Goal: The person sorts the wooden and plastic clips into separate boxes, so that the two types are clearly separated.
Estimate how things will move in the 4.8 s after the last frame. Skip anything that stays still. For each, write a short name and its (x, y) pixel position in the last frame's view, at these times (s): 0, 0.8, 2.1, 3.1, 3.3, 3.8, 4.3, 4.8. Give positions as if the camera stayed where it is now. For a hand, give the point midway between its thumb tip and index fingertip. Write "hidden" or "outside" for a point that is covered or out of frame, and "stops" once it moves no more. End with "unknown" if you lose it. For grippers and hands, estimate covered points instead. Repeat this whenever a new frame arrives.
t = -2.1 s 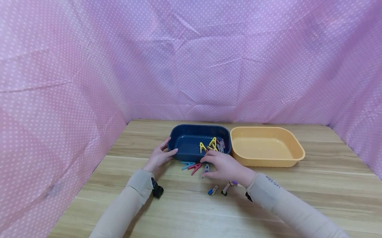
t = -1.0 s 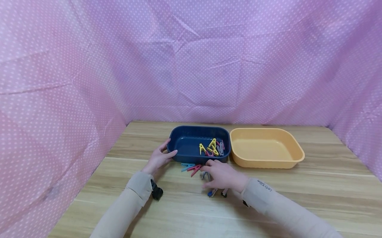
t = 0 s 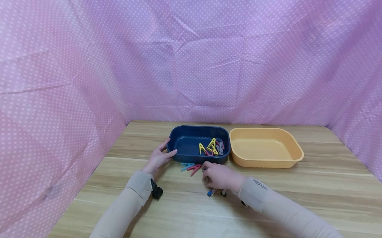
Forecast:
gray plastic clip: (205, 175) (204, 172) (206, 164) (209, 149) (209, 145) (211, 136) (213, 133) hidden
right hand: (203, 185) (204, 184) (207, 177) (208, 160) (209, 156) (209, 145) (210, 141) (210, 139)

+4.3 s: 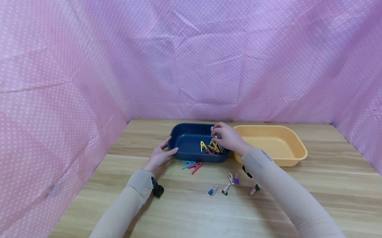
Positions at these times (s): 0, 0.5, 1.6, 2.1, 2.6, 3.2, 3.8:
gray plastic clip: (214, 132) hidden hidden hidden (218, 144) stops
right hand: (211, 139) (211, 137) (203, 151) (200, 157) (195, 164) (190, 171) (190, 182)

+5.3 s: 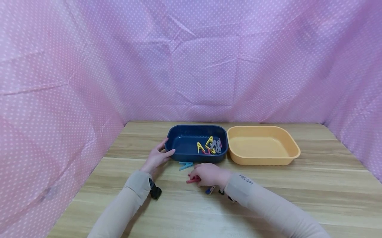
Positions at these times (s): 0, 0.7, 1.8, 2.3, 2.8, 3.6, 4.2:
red plastic clip: (194, 180) (193, 177) (198, 174) (203, 165) (206, 157) (209, 140) (211, 137)
right hand: (192, 186) (192, 183) (196, 180) (201, 170) (204, 162) (207, 144) (210, 141)

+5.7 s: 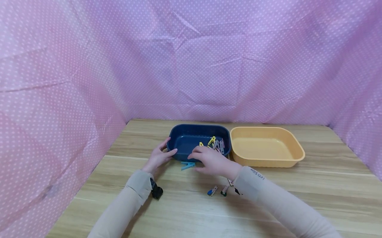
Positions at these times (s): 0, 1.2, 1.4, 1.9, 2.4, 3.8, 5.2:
light blue plastic clip: (189, 165) (189, 165) (189, 165) (187, 166) (187, 168) (188, 183) (194, 179)
right hand: (189, 166) (185, 183) (185, 184) (184, 185) (184, 187) (184, 192) (190, 186)

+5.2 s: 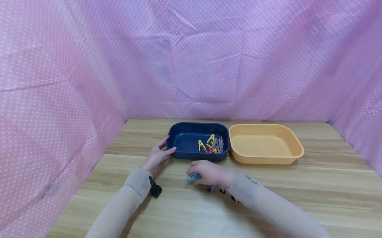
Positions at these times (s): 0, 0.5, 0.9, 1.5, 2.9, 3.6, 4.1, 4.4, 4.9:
light blue plastic clip: (193, 177) (197, 170) (203, 160) (205, 147) (204, 130) (203, 139) stops
right hand: (189, 184) (193, 175) (200, 166) (202, 151) (203, 132) (210, 128) (235, 131) (249, 133) (294, 139)

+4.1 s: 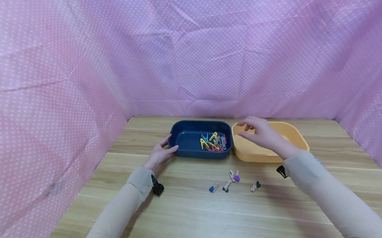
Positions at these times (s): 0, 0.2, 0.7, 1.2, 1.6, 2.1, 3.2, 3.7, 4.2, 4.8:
right hand: (238, 130) (252, 132) (299, 137) (311, 150) stops

